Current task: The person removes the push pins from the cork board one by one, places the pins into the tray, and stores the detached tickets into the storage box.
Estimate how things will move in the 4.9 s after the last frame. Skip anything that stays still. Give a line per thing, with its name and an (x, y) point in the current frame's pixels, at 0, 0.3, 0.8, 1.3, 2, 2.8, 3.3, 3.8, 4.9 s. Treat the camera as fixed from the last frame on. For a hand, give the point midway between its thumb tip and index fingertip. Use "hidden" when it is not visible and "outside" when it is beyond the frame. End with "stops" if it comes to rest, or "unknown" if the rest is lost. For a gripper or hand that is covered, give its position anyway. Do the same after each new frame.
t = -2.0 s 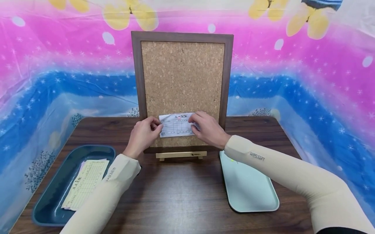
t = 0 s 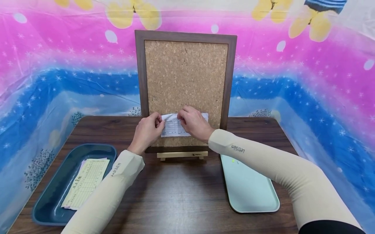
white printed paper ticket: (183, 125) (183, 125) (183, 126) (183, 126) (182, 127) (177, 117) (167, 124) (157, 129) (108, 152)
small push pin: hidden hidden hidden hidden hidden hidden (203, 126) (210, 127) (224, 138)
left hand: (160, 122) (160, 123) (160, 122) (160, 122) (160, 121) (153, 118) (142, 120) (132, 124) (82, 145)
right hand: (177, 120) (177, 120) (177, 121) (177, 121) (177, 124) (190, 127) (200, 127) (206, 129) (220, 139)

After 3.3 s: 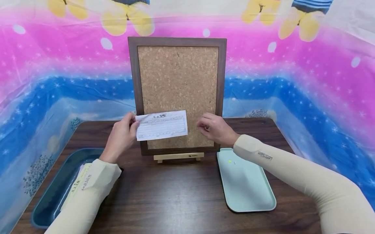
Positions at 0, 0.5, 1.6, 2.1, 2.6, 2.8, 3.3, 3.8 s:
white printed paper ticket: (162, 125) (152, 131) (104, 154) (80, 163) (70, 179) (73, 180) (87, 179) hidden
small push pin: (197, 127) (205, 128) (219, 139) (227, 139) (227, 147) (226, 151) (226, 156) hidden
left hand: (137, 123) (127, 127) (79, 149) (51, 162) (41, 171) (49, 178) (70, 190) unknown
right hand: (195, 128) (201, 130) (215, 139) (221, 140) (222, 149) (222, 151) (222, 156) unknown

